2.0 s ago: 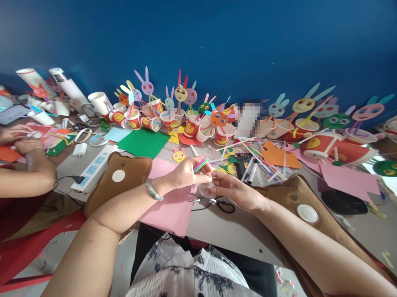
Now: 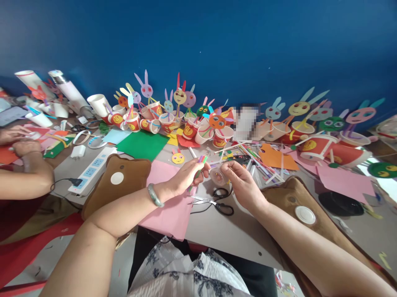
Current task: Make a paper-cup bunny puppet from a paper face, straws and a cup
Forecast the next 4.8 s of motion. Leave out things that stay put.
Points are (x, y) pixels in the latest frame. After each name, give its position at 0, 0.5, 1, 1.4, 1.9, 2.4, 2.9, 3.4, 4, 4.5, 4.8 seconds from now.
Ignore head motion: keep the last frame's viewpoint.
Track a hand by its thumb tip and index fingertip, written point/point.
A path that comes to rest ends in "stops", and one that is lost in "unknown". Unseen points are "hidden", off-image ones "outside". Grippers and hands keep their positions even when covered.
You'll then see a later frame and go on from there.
bundle of colored straws: (197, 172) (206, 185) (213, 194) (212, 195) (211, 195) (208, 187) stops
left hand: (207, 162)/(209, 170) (219, 176)/(217, 185) (228, 193)/(222, 203) (225, 195)/(215, 205) (226, 193)/(219, 204) (224, 181)/(221, 196) (224, 182)/(223, 196) (220, 180)/(221, 194) stops
right hand: (223, 164)/(224, 174) (222, 165)/(222, 173) (221, 166)/(223, 173) (215, 171)/(217, 178) (215, 172)/(217, 178) (219, 171)/(218, 175) (218, 173)/(213, 173) (218, 175)/(213, 176) stops

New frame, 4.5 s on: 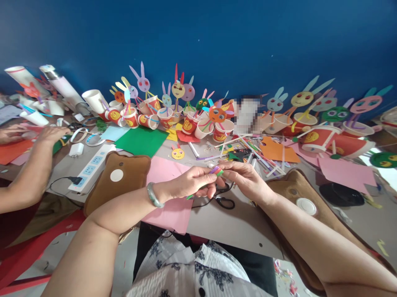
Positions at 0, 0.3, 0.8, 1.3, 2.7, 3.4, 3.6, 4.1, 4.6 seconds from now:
left hand: (222, 173)/(222, 187) (223, 173)/(223, 188) (224, 173)/(221, 186) (227, 180)/(225, 195) (226, 184)/(225, 196) (225, 178)/(224, 191) (226, 177)/(224, 190) (224, 176)/(224, 190) (225, 185)/(223, 196)
right hand: (220, 170)/(212, 171) (221, 171)/(213, 172) (221, 171)/(212, 170) (221, 168)/(215, 168) (220, 169)/(215, 170) (220, 172)/(216, 175) (221, 172)/(214, 174) (222, 173)/(214, 172) (223, 179)/(216, 179)

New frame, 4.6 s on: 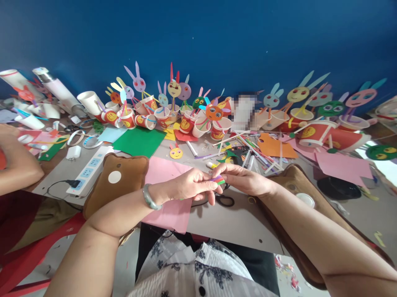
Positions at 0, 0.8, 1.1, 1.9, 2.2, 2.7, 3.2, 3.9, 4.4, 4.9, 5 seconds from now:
bundle of colored straws: (208, 185) (208, 183) (210, 186) (206, 176) (204, 175) (203, 173) (195, 162) (204, 172) (202, 169) (202, 173) (203, 173)
roll of clear tape: hidden hidden hidden (218, 175) (218, 173) (219, 172) (221, 168) (221, 179) (222, 180) (222, 182) (223, 183)
left hand: (223, 183)/(222, 194) (222, 184)/(219, 198) (224, 187)/(225, 192) (215, 175)/(213, 171) (215, 172)/(211, 169) (212, 164)/(203, 165) (205, 154)/(197, 156) (214, 165)/(205, 167) (211, 163)/(204, 163) (217, 173)/(208, 173) (217, 174)/(207, 173)
right hand: (221, 177)/(214, 178) (220, 177)/(213, 177) (221, 179)/(214, 183) (217, 170)/(209, 168) (217, 166)/(212, 163) (217, 166)/(219, 163) (220, 167)/(228, 170) (212, 168)/(218, 170) (214, 165)/(213, 169) (214, 166)/(210, 165) (214, 167)/(208, 164)

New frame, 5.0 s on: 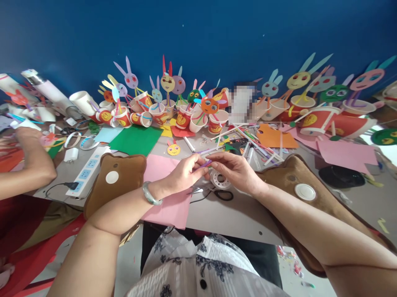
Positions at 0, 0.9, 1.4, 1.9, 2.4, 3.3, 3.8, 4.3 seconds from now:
bundle of colored straws: (199, 169) (200, 170) (200, 169) (196, 164) (193, 163) (203, 183) (204, 181) (201, 176)
roll of clear tape: (220, 177) (222, 180) (221, 179) (219, 169) (218, 167) (210, 164) (210, 163) (209, 160)
left hand: (213, 169)/(204, 169) (210, 172)/(208, 166) (211, 170)/(206, 167) (208, 160)/(202, 164) (204, 156)/(197, 162) (219, 178)/(216, 181) (221, 178)/(216, 184) (215, 175)/(216, 177)
right hand: (210, 163)/(205, 159) (210, 165)/(212, 165) (210, 162)/(213, 164) (207, 165)/(212, 162) (213, 168)/(209, 160) (246, 156)/(208, 144) (229, 163)/(207, 149) (221, 165)/(211, 153)

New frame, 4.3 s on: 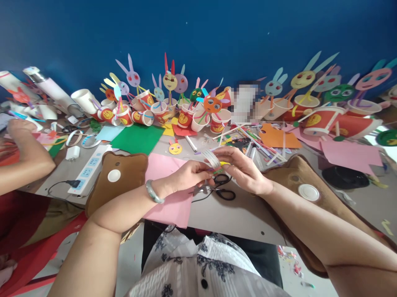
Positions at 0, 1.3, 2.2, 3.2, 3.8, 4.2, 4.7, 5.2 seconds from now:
bundle of colored straws: (203, 176) (212, 185) (208, 173) (203, 166) (204, 167) (205, 166) (204, 165) (204, 171)
roll of clear tape: (212, 159) (212, 163) (211, 161) (211, 175) (218, 165) hidden hidden hidden
left hand: (218, 174)/(219, 177) (222, 187)/(219, 197) (219, 172)/(218, 178) (212, 162)/(206, 164) (213, 162)/(206, 164) (213, 161)/(206, 162) (214, 162)/(208, 161) (215, 167)/(208, 168)
right hand: (224, 164)/(214, 152) (212, 172)/(207, 158) (215, 166)/(212, 161) (213, 161)/(213, 162) (215, 159)/(214, 161) (216, 157)/(216, 161) (216, 158)/(215, 162) (213, 160)/(214, 165)

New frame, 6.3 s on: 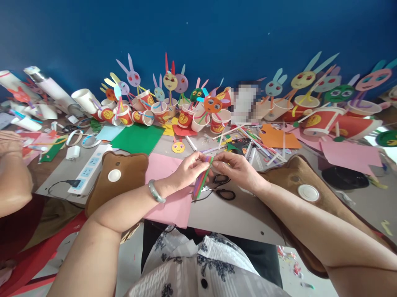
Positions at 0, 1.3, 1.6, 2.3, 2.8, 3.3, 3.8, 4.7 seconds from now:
bundle of colored straws: (202, 176) (194, 158) (191, 156) (200, 176) (207, 180) (207, 169) (200, 160) (190, 149)
roll of clear tape: (216, 168) (217, 163) (216, 163) (208, 171) (211, 161) (210, 157) (215, 159) (212, 161)
left hand: (213, 164)/(207, 164) (203, 153)/(199, 151) (199, 151)/(195, 148) (217, 177)/(209, 177) (222, 183)/(213, 184) (215, 170)/(211, 171) (210, 157)/(201, 161) (199, 143)/(194, 146)
right hand: (212, 162)/(213, 166) (216, 166)/(220, 161) (217, 169)/(221, 165) (217, 179)/(213, 165) (220, 167)/(214, 155) (220, 161)/(213, 154) (213, 164)/(217, 154) (215, 169)/(218, 159)

